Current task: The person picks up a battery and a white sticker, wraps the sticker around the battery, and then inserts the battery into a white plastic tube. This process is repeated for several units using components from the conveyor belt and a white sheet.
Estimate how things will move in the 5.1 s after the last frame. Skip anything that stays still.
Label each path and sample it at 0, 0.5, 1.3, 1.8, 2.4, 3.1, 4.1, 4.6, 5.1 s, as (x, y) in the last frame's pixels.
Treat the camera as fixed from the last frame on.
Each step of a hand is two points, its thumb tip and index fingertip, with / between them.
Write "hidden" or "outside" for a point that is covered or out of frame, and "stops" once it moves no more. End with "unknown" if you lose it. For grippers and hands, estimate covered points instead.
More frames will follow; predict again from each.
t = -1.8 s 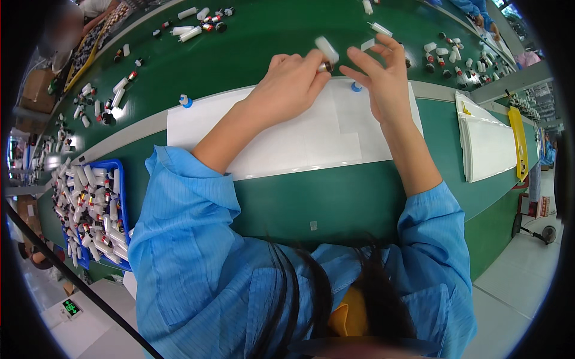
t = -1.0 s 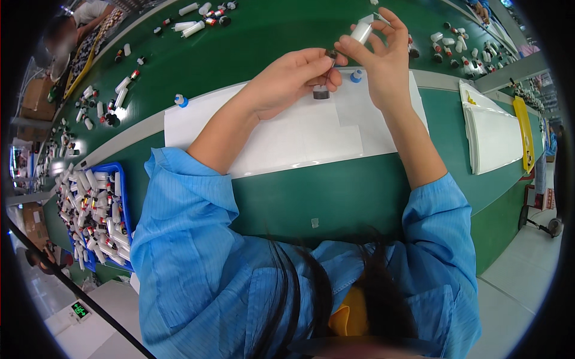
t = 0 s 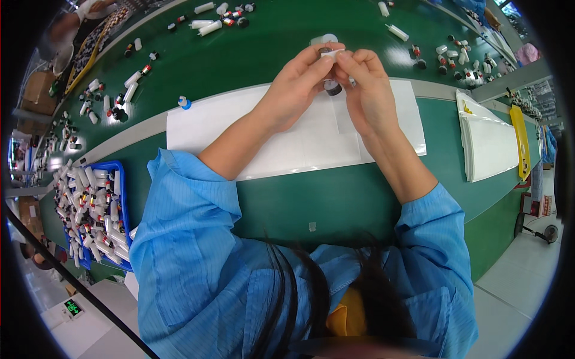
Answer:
battery wired to white tube and black cap: (329, 58) (317, 65) (377, 50) (398, 49) stops
battery wired to white tube and black cap: (228, 22) (228, 22) (253, 10) (249, 27) (248, 54) (302, 49) (316, 80) (301, 61) (286, 44)
white sticker: hidden hidden hidden hidden (351, 131) (327, 64) (332, 47) (339, 26) (324, 43)
left hand: (330, 61)/(343, 50) (316, 52)/(348, 64) (246, 12)/(244, 13) (253, 24)/(255, 25) (241, 59)/(239, 53) (303, 50)/(315, 53) (306, 89)/(311, 75) (292, 56)/(318, 64) (285, 50)/(301, 38)
right hand: (344, 55)/(354, 58) (341, 56)/(334, 52) (387, 60)/(398, 38) (353, 146)/(341, 134) (352, 127)/(357, 120) (330, 60)/(344, 47) (323, 61)/(348, 30) (329, 40)/(360, 16) (326, 40)/(347, 33)

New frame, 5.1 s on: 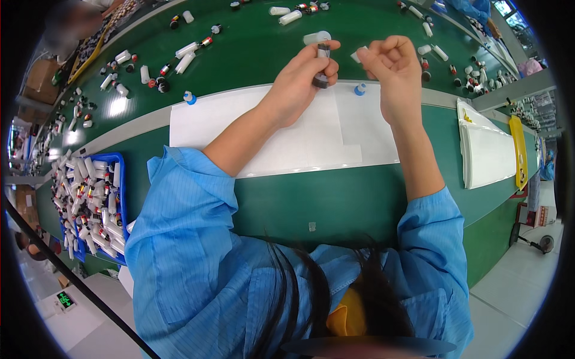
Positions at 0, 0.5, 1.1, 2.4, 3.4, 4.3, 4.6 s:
battery wired to white tube and black cap: (323, 54) (337, 70) (336, 70) (313, 54) (375, 49) (408, 46) (408, 46)
battery wired to white tube and black cap: (165, 69) (165, 69) (165, 69) (165, 69) (165, 69) (228, 67) (260, 48)
white sticker: (358, 56) (361, 41) (368, 30) (328, 55) hidden hidden hidden
left hand: (325, 59)/(337, 50) (335, 75)/(344, 73) (336, 72)/(352, 76) (317, 54)/(339, 50) (265, 30)/(264, 22) (228, 69)/(227, 60) (263, 54)/(264, 40)
right hand: (361, 53)/(378, 49) (348, 54)/(370, 37) (354, 51)/(384, 20) (343, 55)/(356, 61) (373, 45)/(381, 26) (351, 165)/(339, 151) (350, 167)/(335, 152)

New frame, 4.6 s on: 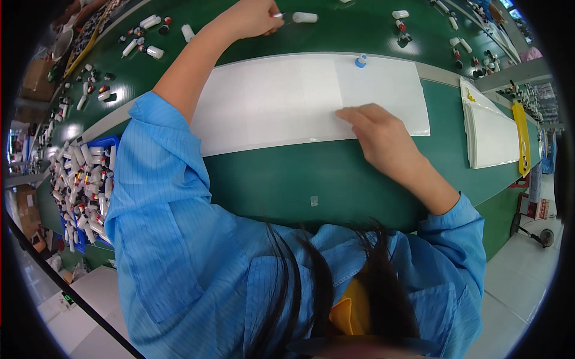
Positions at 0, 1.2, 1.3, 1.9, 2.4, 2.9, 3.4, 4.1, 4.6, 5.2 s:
battery wired to white tube and black cap: (277, 16) (319, 9) (319, 8) (322, 2) (334, 17) (400, 13) stops
battery wired to white tube and black cap: (213, 21) (213, 21) (213, 21) (213, 21) (213, 21) (213, 21) (230, 26) outside (295, 0) (292, 9)
white sticker: hidden (364, 68) (357, 59) (339, 19) (343, 25) hidden hidden hidden hidden hidden
white sticker: hidden hidden hidden hidden hidden hidden hidden (362, 95) (326, 14) (315, 16)
left hand: (275, 25)/(275, 13) (323, 23)/(341, 21) (324, 24)/(343, 19) (327, 14)/(348, 16) (331, 25)/(342, 39) (224, 4)/(219, 3) (238, 22)/(230, 19) (270, 1)/(285, 2) (308, 20)/(328, 15) (300, 2)/(340, 31)
right hand: (362, 129)/(348, 114) (371, 63)/(378, 59) (372, 55)/(381, 54) (353, 22)/(363, 25) (349, 23)/(348, 2) (368, 67)/(366, 48) (356, 144)/(343, 130) (356, 82)/(363, 68) (344, 16)/(352, 14) (324, 18)/(327, 13)

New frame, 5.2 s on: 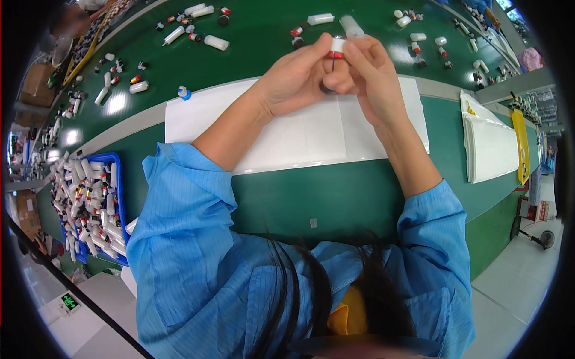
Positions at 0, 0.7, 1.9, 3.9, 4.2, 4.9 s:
battery wired to white tube and black cap: (337, 48) (378, 37) (408, 52) stops
battery wired to white tube and black cap: (296, 31) (307, 20) (283, 35) (359, 42) stops
battery wired to white tube and black cap: (195, 37) (195, 37) (195, 37) (249, 39) (241, 46) (290, 39)
left hand: (326, 31)/(361, 60) (309, 33)/(300, 31) (286, 38)/(292, 41) (243, 43)/(249, 35) (236, 50)/(239, 44) (292, 35)/(313, 35)
right hand: (346, 47)/(346, 40) (363, 43)/(367, 26) (330, 87)/(320, 83) (317, 103)/(298, 86) (326, 97)/(313, 86) (337, 47)/(348, 45)

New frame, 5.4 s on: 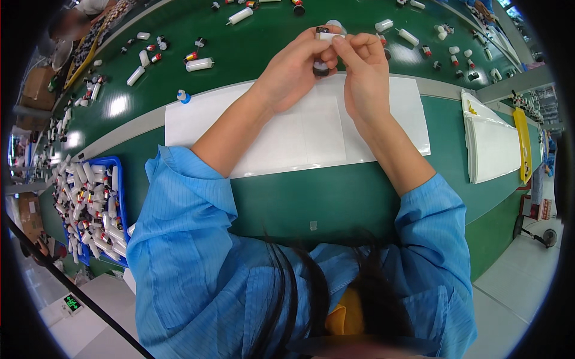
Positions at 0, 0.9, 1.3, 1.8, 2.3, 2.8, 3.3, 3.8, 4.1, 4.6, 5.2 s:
battery wired to white tube and black cap: (322, 36) (370, 34) (455, 67) stops
battery wired to white tube and black cap: (252, 4) (252, 4) (267, 6) (278, 21) (290, 53) (343, 45) (383, 54) (377, 59) (383, 56) (423, 58) (423, 58)
battery wired to white tube and black cap: (191, 56) (191, 56) (191, 56) (191, 56) (191, 56) (191, 56) (191, 56) (191, 56) (241, 50) (279, 49) (299, 63)
white sticker: hidden hidden hidden hidden (333, 98) (361, 62) (367, 54) (372, 56) hidden hidden hidden
left hand: (325, 37)/(341, 34) (292, 18)/(296, 14) (268, 9)/(267, 8) (275, 26)/(278, 24) (291, 54)/(286, 55) (334, 45)/(346, 47) (362, 52)/(375, 51) (360, 46)/(391, 75) (315, 47)/(326, 41) (282, 54)/(277, 46) (289, 67)/(285, 68)
right hand: (341, 39)/(351, 40) (365, 38)/(378, 17) (333, 93)/(324, 74) (338, 105)/(323, 93) (350, 102)/(338, 96) (368, 60)/(374, 57) (378, 55)/(382, 59) (378, 55)/(370, 51) (381, 50)/(385, 36) (364, 105)/(353, 91) (366, 112)/(359, 103)

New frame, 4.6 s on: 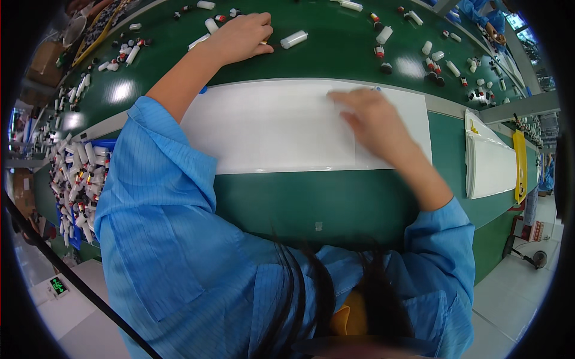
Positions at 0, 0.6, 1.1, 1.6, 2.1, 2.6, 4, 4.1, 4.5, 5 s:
battery wired to white tube and black cap: (264, 41) (286, 59) (286, 51) (345, 49) (375, 60) (384, 63) (429, 60) stops
battery wired to white tube and black cap: (270, 30) (270, 30) (270, 30) (270, 30) (270, 30) (270, 30) (305, 47) (294, 53) (352, 44) (392, 57)
white sticker: hidden hidden (345, 111) (367, 70) (367, 61) (374, 62) hidden hidden hidden hidden
white sticker: hidden hidden hidden hidden hidden hidden hidden hidden (352, 103) (386, 84)
left hand: (268, 47)/(264, 38) (274, 61)/(270, 62) (287, 55)/(284, 52) (340, 49)/(351, 52) (360, 71)/(372, 61) (368, 53)/(386, 63) (296, 46)/(297, 33) (283, 52)/(283, 43) (339, 42)/(339, 44) (364, 49)/(377, 52)
right hand: (351, 110)/(339, 94) (351, 119)/(345, 107) (358, 122)/(349, 112) (371, 72)/(377, 65) (374, 67)/(381, 62) (379, 65)/(383, 60) (364, 119)/(354, 102) (366, 116)/(357, 99) (365, 114)/(353, 105) (387, 88)/(394, 80)

